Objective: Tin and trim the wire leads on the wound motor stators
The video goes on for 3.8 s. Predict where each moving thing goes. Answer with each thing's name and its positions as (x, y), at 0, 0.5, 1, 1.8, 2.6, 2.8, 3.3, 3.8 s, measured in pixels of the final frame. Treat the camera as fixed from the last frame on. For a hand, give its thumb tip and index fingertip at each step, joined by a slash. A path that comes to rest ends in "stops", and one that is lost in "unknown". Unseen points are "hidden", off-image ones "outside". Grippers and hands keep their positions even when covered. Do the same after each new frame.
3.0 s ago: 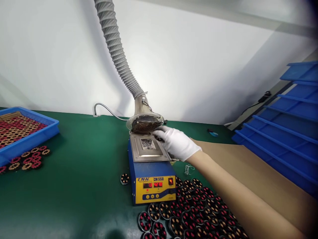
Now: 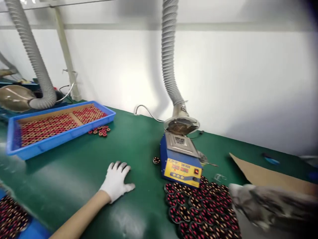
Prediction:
black stator with copper windings: (156, 161) (154, 165) (193, 159) (185, 173) (181, 163) (178, 161) (180, 161) (174, 163)
left hand: (132, 183)/(131, 167) (158, 165)/(157, 163) (195, 175)/(180, 148) (182, 170)/(194, 169) (180, 166)/(187, 155) (177, 161)/(186, 159) (179, 167)/(185, 153) (165, 148)/(168, 146)

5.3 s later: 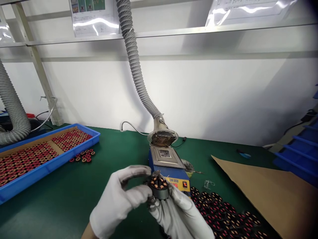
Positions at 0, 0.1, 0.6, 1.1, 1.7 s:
left hand: (144, 183)/(149, 174) (147, 185)/(153, 181) (145, 183)/(147, 178) (157, 188)/(155, 168) (147, 180)/(145, 175)
right hand: (171, 186)/(159, 175) (170, 189)/(160, 176) (176, 196)/(159, 180) (156, 197)/(161, 191) (155, 196)/(162, 197)

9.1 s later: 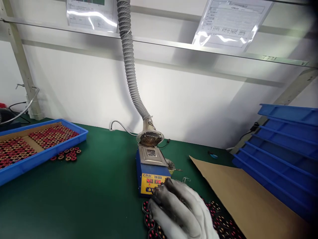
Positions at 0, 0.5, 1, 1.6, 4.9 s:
black stator with copper windings: (158, 195) (163, 211) (161, 225) (162, 230) (135, 218)
right hand: (169, 207)/(154, 204) (174, 217)/(162, 191) (173, 237)/(158, 200) outside/(163, 206) (140, 211)/(138, 200)

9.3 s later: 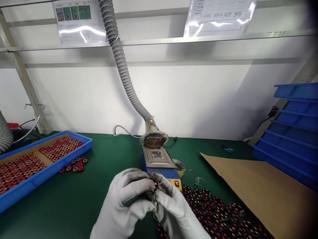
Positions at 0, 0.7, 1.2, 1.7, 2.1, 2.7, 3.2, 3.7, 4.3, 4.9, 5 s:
black stator with copper windings: (153, 189) (151, 194) (146, 192) (146, 190) (149, 190) (152, 189) (148, 192) (150, 194) (146, 191) stops
left hand: (154, 202)/(156, 186) (156, 207)/(156, 186) (141, 195)/(144, 182) (133, 184)/(137, 176) (126, 179)/(129, 172) (146, 202)/(146, 178) (130, 185)/(132, 177) (126, 182)/(127, 177) (145, 187)/(145, 171) (135, 183)/(132, 177) (132, 183)/(128, 174)
right hand: (155, 192)/(150, 177) (161, 192)/(151, 186) (153, 192)/(143, 183) (150, 191)/(145, 178) (154, 189)/(146, 178) (162, 182)/(148, 182) (158, 190)/(147, 184) (160, 194)/(146, 182) (144, 199)/(151, 194) (144, 198)/(153, 199) (144, 199)/(152, 199)

